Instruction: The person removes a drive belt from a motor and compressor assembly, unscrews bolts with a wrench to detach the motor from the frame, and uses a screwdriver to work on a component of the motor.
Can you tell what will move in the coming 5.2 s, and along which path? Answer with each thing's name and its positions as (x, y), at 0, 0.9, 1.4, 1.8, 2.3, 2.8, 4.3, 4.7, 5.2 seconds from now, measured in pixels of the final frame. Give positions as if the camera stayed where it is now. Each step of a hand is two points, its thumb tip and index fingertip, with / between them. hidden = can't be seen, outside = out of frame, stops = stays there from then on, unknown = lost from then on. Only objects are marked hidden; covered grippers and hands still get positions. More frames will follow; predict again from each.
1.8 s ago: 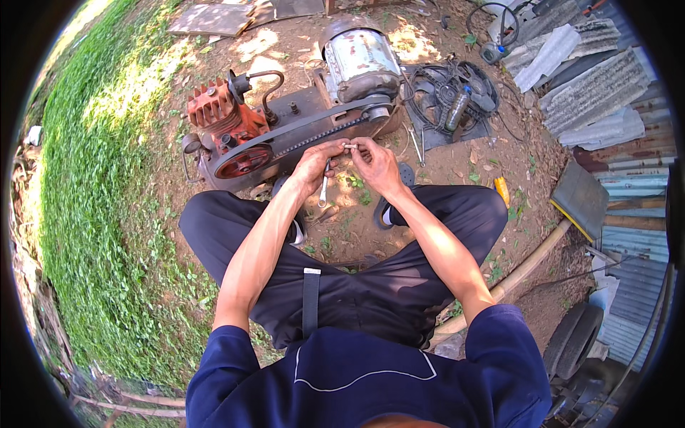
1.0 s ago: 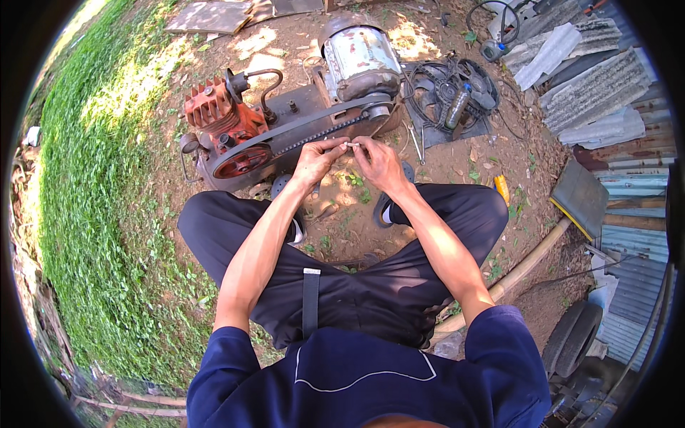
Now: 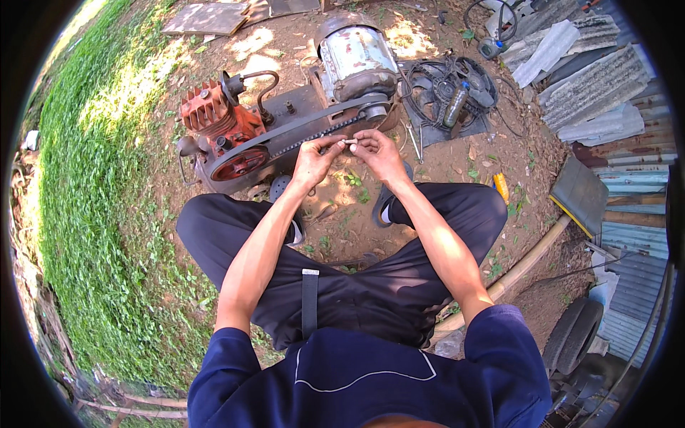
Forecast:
black toothed drive belt: (301, 126) (301, 126) (301, 126) (301, 126) (301, 126) (301, 126) (301, 126) (301, 126) (289, 137)
small silver wrench: hidden hidden hidden hidden (363, 176) (419, 126) (405, 104) (403, 99) hidden
small metal bolt: (350, 141) (349, 141) (354, 147) (375, 153) hidden hidden hidden hidden hidden
left hand: (344, 145)/(345, 139) (344, 144)/(345, 138) (349, 150)/(348, 143) (371, 158)/(369, 155) (379, 159)/(387, 151) (420, 104)/(425, 102) (347, 126)/(337, 117) (341, 99)/(335, 109) (334, 100)/(327, 91)
right hand: (354, 142)/(355, 138) (354, 140)/(355, 146) (356, 143)/(355, 155) (379, 149)/(376, 171) (411, 124)/(408, 125) (396, 98)/(397, 102) (379, 105)/(386, 101) (366, 123)/(387, 98) (363, 125)/(386, 97)

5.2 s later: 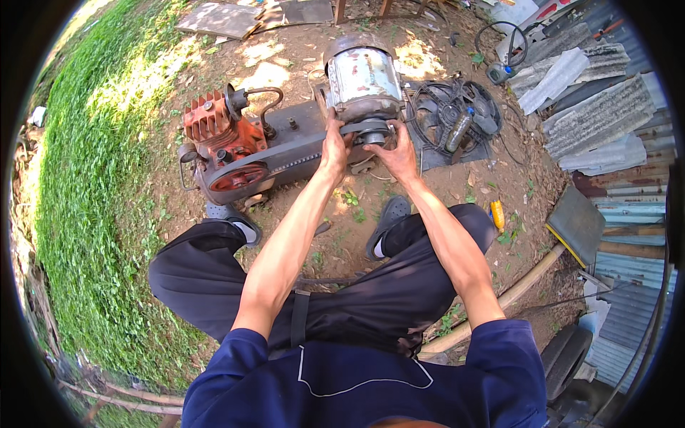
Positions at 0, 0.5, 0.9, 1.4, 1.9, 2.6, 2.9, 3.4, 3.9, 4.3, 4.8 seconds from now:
black toothed drive belt: (291, 153) (299, 152) (301, 149) (301, 151) (300, 161) (274, 169) (269, 171) (276, 193) (341, 196) (396, 174) (404, 165)
left hand: (339, 121)/(333, 109) (340, 120)/(338, 111) (338, 120)/(342, 110) (335, 122)/(323, 111) (348, 143)/(332, 130) (261, 183)/(257, 193) (220, 187)/(205, 178) (219, 206)/(214, 202) (276, 197)/(270, 197) (313, 158)/(313, 173) (302, 63)/(314, 90)
right hand: (365, 148)/(391, 121) (364, 148)/(390, 122) (368, 148)/(386, 122) (360, 145)/(385, 123) (372, 166)/(380, 159) (339, 174)/(341, 165) (327, 166)/(332, 157) (335, 184)/(347, 176) (387, 174)/(395, 171) (487, 144)/(474, 149) (490, 171)/(483, 170)

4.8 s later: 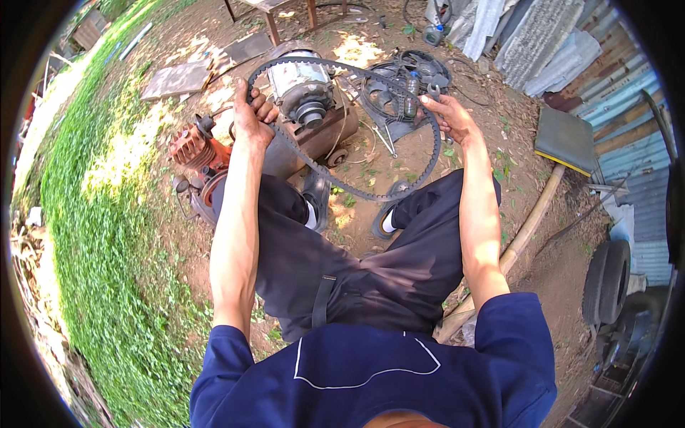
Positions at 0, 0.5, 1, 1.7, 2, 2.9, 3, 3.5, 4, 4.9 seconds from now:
black toothed drive belt: (348, 126) (361, 108) (430, 110) (422, 75) (400, 84) stops
small silver wrench: hidden hidden hidden (458, 99) (434, 135) (395, 165) (397, 160) (377, 135) stops
left hand: (238, 79)/(253, 95) (247, 69)/(262, 81) (331, 82)/(327, 78) (356, 86)/(352, 84) (348, 81)/(346, 82) (285, 69)/(286, 78) (284, 68)/(282, 74) (267, 75)/(260, 81) (269, 74)/(286, 84) (264, 66)/(288, 73)
right hand: (422, 99)/(419, 104) (447, 119)/(448, 122) (492, 100)/(486, 108) (475, 83)/(466, 89) (437, 121)/(433, 124) (390, 155)/(390, 152) (391, 151)/(391, 149) (373, 83)/(374, 84) (337, 64)/(327, 85) (331, 69)/(326, 86)

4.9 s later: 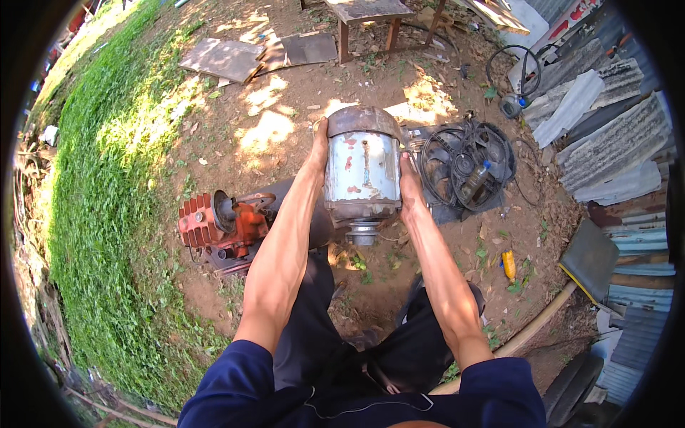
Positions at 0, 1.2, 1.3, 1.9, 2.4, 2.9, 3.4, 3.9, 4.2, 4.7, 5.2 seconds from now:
rusty pale blue electric motor: (363, 169) (408, 277) (408, 279) (396, 275) (397, 273) (402, 271) (407, 260) (404, 250) (408, 250) (405, 253) (409, 259)
left hand: (325, 116)/(351, 131) (369, 260)/(387, 257) (370, 263)/(386, 260) (379, 256)/(375, 256) (380, 259)/(372, 256) (382, 248)/(374, 252) (384, 232)/(378, 244) (384, 239)/(380, 248) (388, 254)/(386, 267) (373, 278)/(395, 278) (383, 268)/(390, 284)
right hand: (407, 153)/(391, 163) (446, 267)/(438, 275) (444, 269)/(436, 277) (433, 279)/(424, 279) (429, 268)/(425, 277) (425, 259)/(427, 270) (428, 244)/(429, 255) (425, 246)/(438, 250) (430, 235)/(439, 236) (404, 212)/(404, 216) (416, 218)/(413, 220)

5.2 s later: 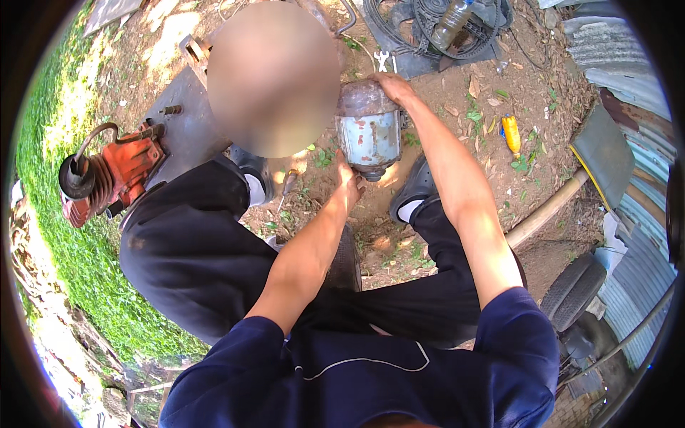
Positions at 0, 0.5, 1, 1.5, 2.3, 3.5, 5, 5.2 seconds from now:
rusty pale blue electric motor: (368, 128) (368, 121) (365, 123) (362, 124) (378, 118) (374, 132) (374, 120) (374, 118)
left hand: (336, 146)/(355, 162) (351, 86)/(325, 91) (377, 100)/(377, 65) (382, 100)/(373, 66) (367, 111)/(341, 79) (337, 103)/(355, 110) (397, 142)/(383, 164) (406, 139)/(381, 162)
right hand: (370, 74)/(369, 77) (385, 82)/(395, 76) (389, 152)/(362, 151) (379, 157)/(364, 156) (417, 136)/(402, 142) (421, 127)/(407, 147) (419, 138)/(402, 144) (418, 132)/(402, 143)

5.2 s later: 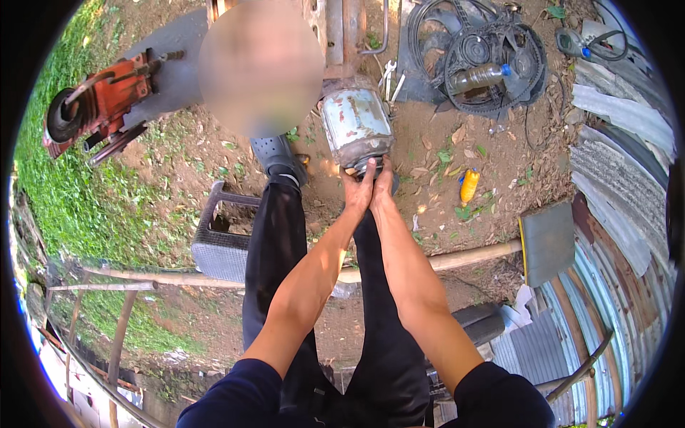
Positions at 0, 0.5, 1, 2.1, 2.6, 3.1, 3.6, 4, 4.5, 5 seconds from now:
rusty pale blue electric motor: (356, 122) (369, 120) (357, 102) (360, 112) (361, 123) (358, 126) (360, 114) (366, 118) (356, 107) (375, 123)
left hand: (373, 158)/(343, 160) (387, 143)/(342, 156) (366, 104)/(318, 114) (372, 98)/(342, 109) (318, 100)/(302, 88) (333, 106)/(322, 92) (345, 98)/(325, 80) (374, 110)/(361, 83) (367, 84)/(324, 91) (383, 123)/(386, 90)
right hand: (387, 153)/(369, 152) (400, 142)/(376, 143) (370, 111)/(360, 124) (373, 89)/(372, 83) (364, 129)/(345, 101) (376, 121)/(340, 109) (360, 93)/(373, 81) (394, 80)/(396, 69) (406, 93)/(417, 93) (403, 88)/(407, 80)

